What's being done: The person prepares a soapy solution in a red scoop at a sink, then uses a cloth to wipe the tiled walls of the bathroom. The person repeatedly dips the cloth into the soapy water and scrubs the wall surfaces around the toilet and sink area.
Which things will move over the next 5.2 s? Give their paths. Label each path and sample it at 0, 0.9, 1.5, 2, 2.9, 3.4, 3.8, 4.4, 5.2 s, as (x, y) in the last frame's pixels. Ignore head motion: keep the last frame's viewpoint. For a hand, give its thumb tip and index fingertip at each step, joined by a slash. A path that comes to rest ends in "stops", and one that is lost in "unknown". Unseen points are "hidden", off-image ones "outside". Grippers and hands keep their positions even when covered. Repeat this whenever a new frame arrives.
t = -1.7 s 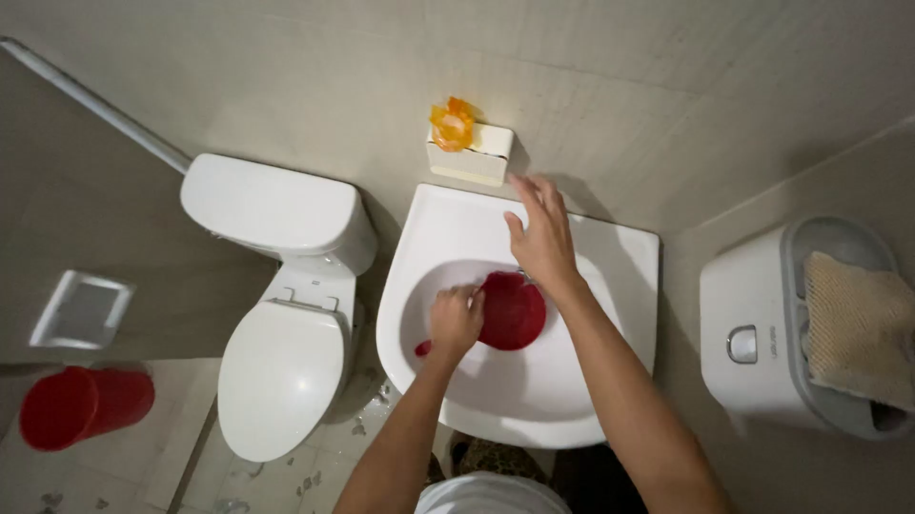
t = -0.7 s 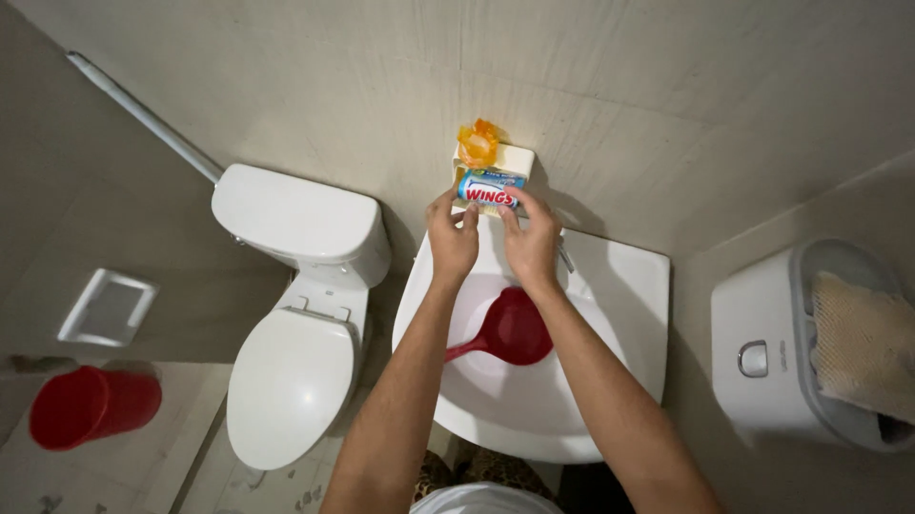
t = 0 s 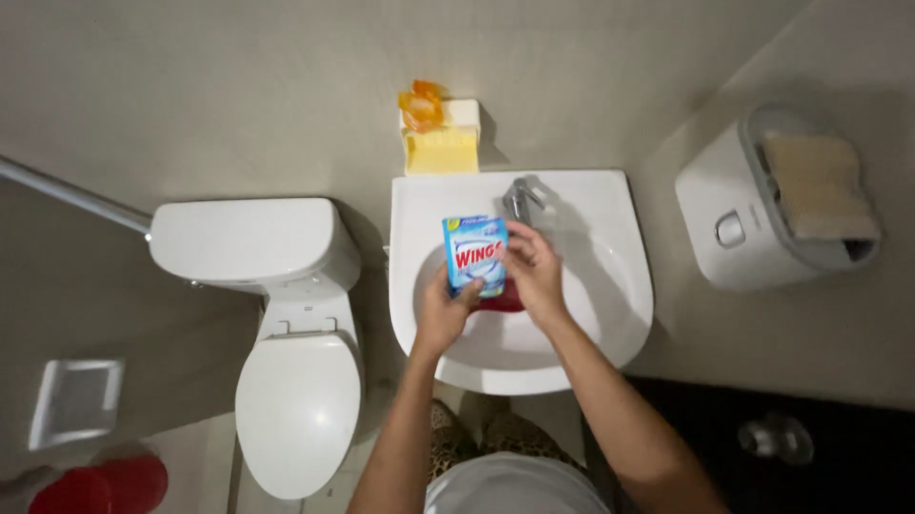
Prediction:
blue Wings detergent sachet: (476, 256) (482, 296) (494, 302) (490, 303) (499, 311) (501, 320) (499, 332) (498, 320) (492, 315)
chrome faucet lever: (528, 193) (528, 193) (546, 206) (548, 191) (551, 191) (551, 191) (551, 191) (551, 191) (545, 201)
left hand: (482, 282)/(477, 262) (487, 303)/(484, 295) (497, 305)/(493, 297) (492, 306)/(485, 296) (502, 319)/(495, 305) (502, 314)/(492, 312) (506, 309)/(496, 308) (502, 302)/(495, 294) (493, 299)/(491, 292)
right hand: (499, 253)/(506, 226) (519, 280)/(516, 268) (556, 222)/(548, 211) (549, 222)/(567, 178) (510, 303)/(504, 304) (509, 315)/(500, 316) (504, 323)/(498, 321) (504, 302)/(496, 309) (554, 230)/(557, 192)

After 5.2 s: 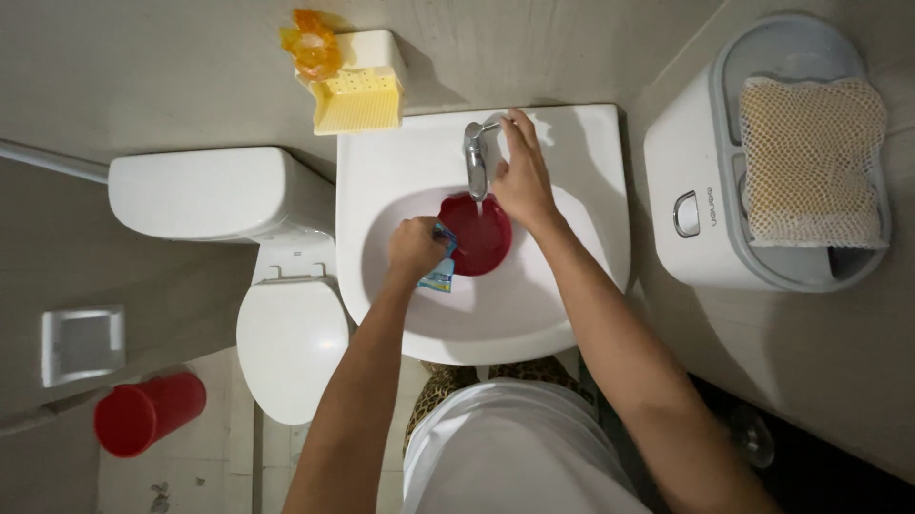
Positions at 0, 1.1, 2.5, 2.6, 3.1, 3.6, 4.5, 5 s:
blue Wings detergent sachet: (440, 260) (458, 254) (465, 259) (465, 261) (464, 265) (459, 260) (456, 263) (451, 263)
left hand: (441, 242)/(440, 234) (464, 269)/(451, 239) (457, 247)/(451, 245) (458, 247)/(451, 236) (468, 244)/(457, 241) (463, 242)/(456, 241) (461, 250)/(463, 234) (451, 249)/(443, 243)
right hand: (504, 163)/(503, 115) (462, 267)/(459, 270) (466, 256)/(457, 253) (465, 256)/(459, 252) (468, 254)/(459, 259) (464, 249)/(457, 260) (462, 257)/(457, 264) (470, 246)/(466, 247)

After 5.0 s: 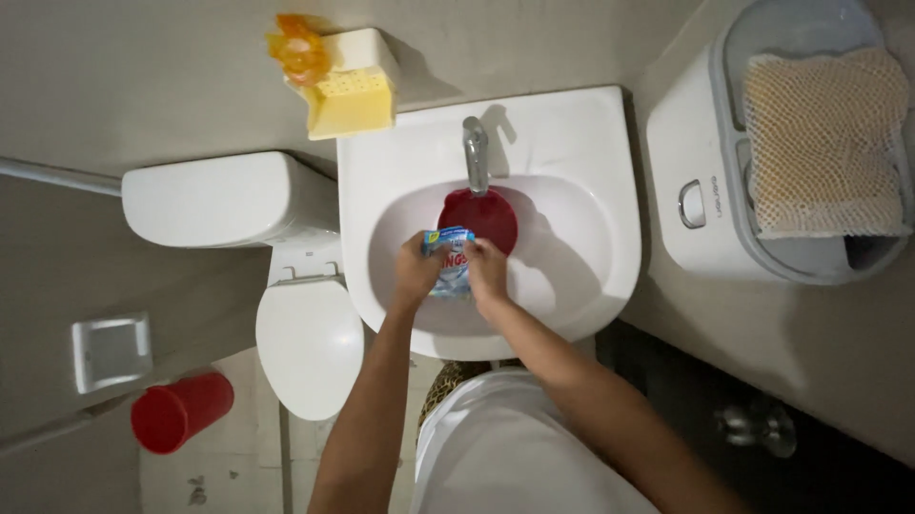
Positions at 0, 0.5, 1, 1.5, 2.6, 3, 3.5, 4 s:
blue Wings detergent sachet: (450, 263) (455, 269) (469, 272) (476, 265) (455, 269) (442, 254) (419, 220) (355, 113)
left hand: (449, 249)/(441, 243) (440, 242)/(448, 252) (459, 236)/(452, 247) (466, 247)/(462, 245) (428, 251)/(438, 239) (427, 246)/(429, 232) (394, 216)/(393, 193) (330, 126)/(327, 93)
right hand: (469, 244)/(466, 245) (465, 243)/(465, 240) (476, 239)/(466, 242) (486, 238)/(480, 235) (469, 241)/(457, 233) (462, 233)/(447, 226) (441, 212)/(435, 189) (375, 137)/(366, 95)

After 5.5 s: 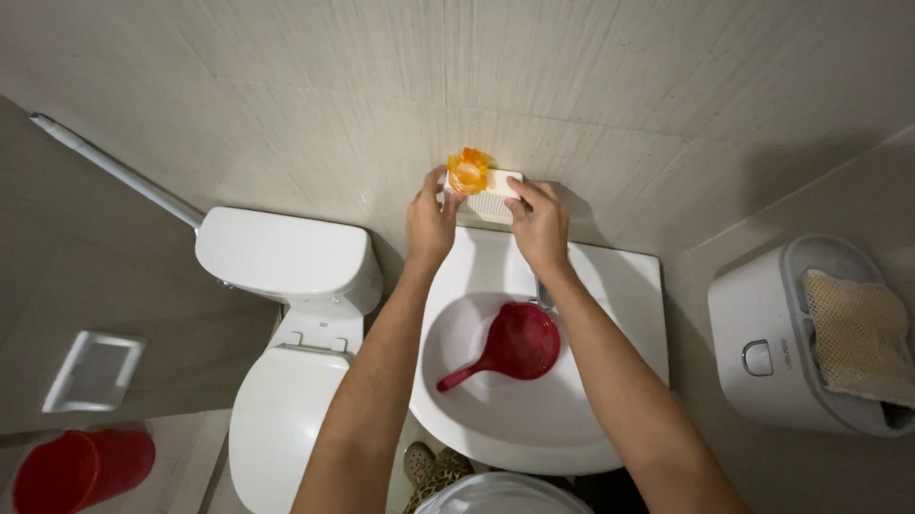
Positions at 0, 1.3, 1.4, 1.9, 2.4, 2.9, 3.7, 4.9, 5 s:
cream plastic soap box: (488, 194) (480, 193) (481, 193) (477, 186) (449, 232) (430, 272) (430, 277) (422, 288) (422, 288)
crumpled orange soap wrapper: (467, 171) (467, 170) (468, 171) (471, 164) (442, 216) (426, 262) (430, 271) (424, 285) (424, 285)
white and grey tissue holder: (806, 338) (806, 338) (806, 338) (806, 338) (806, 338) (806, 338) (806, 338) (793, 309) (797, 313)
beige mesh sponge cloth: (861, 337) (861, 337) (861, 337) (861, 337) (861, 337) (861, 337) (861, 337) (836, 295) (839, 304)
left hand: (461, 195)/(443, 167) (457, 193)/(444, 169) (455, 190)/(443, 169) (453, 182)/(444, 162) (427, 238)/(418, 218) (408, 279)/(402, 263) (425, 303)/(394, 259) (809, 296)/(719, 249) (815, 299)/(730, 251)
right hand: (507, 202)/(509, 178) (496, 190)/(501, 177) (496, 188)/(501, 177) (492, 182)/(499, 170) (471, 237)/(474, 222) (454, 279)/(453, 264) (453, 290)/(462, 271) (834, 349)/(878, 325) (817, 352)/(870, 326)

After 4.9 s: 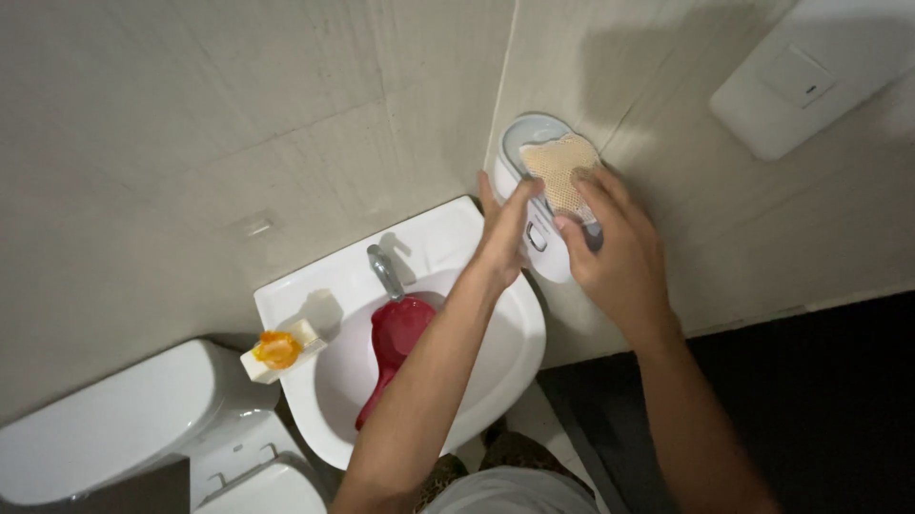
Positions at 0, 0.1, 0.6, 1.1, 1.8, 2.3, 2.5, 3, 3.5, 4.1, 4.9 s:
red plastic scoop: (400, 331) (400, 331) (400, 331) (400, 331) (400, 331) (400, 331) (400, 331) (400, 331) (400, 331) (390, 356) (389, 359)
white and grey tissue holder: (550, 196) (555, 197) (547, 175) (296, 262) (67, 467) (75, 447) (63, 446) (65, 442) (56, 453) stops
beige mesh sponge cloth: (560, 171) (567, 177) (548, 162) (266, 266) (46, 456) (64, 433) (58, 431) (49, 415) (360, 371) (397, 366) (407, 362)
left hand: (537, 186)/(481, 177) (543, 186)/(489, 174) (517, 173)/(478, 153) (259, 293)/(216, 274) (67, 473)/(41, 510) (89, 455)/(67, 483) (89, 445)/(73, 474) (100, 454)/(78, 490) (287, 451)/(280, 451) (381, 411)/(359, 391) (387, 404)/(362, 395)
right hand: (564, 220)/(580, 185) (558, 228)/(577, 188) (540, 223)/(550, 181) (307, 315)/(281, 286) (94, 462)/(43, 457) (116, 436)/(73, 437) (90, 446)/(59, 429) (54, 420)/(49, 410) (369, 373)/(368, 358) (402, 373)/(388, 381) (398, 367)/(408, 362)

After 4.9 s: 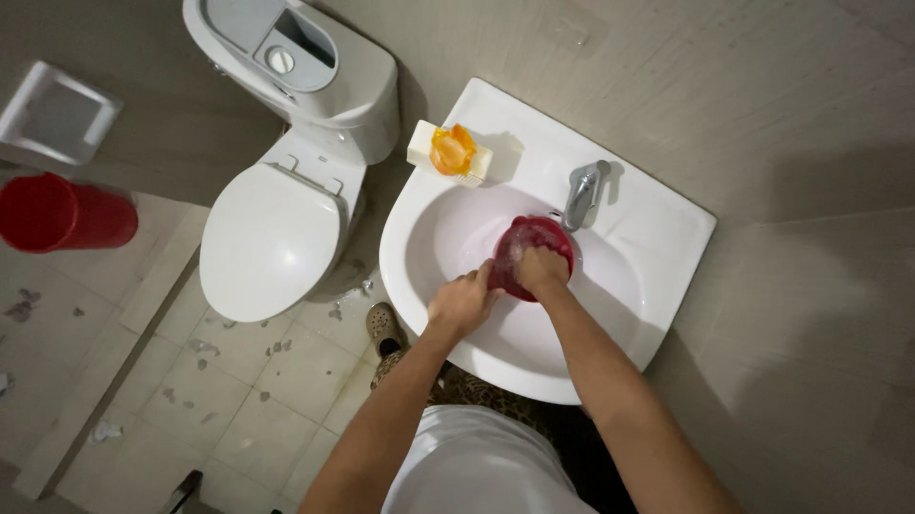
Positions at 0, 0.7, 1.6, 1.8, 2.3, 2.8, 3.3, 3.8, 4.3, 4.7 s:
red plastic scoop: (532, 257) (534, 257) (532, 260) (533, 259) (530, 266) (528, 267) (553, 311) (679, 460) outside outside
beige mesh sponge cloth: (526, 264) (524, 259) (529, 261) (529, 255) (523, 264) (545, 268) (561, 296) (872, 484) outside outside
left hand: (503, 293)/(485, 261) (502, 292)/(486, 260) (501, 293)/(488, 268) (498, 294)/(483, 270) (498, 289)/(484, 270) (489, 283)/(481, 292) (501, 319)/(487, 315) (618, 461)/(583, 429) outside outside
right hand: (520, 262)/(527, 265) (522, 271)/(517, 241) (527, 271)/(526, 268) (515, 282)/(509, 241) (514, 280)/(506, 246) (549, 281)/(566, 241) (556, 319)/(552, 290) (809, 439)/(882, 411) outside outside

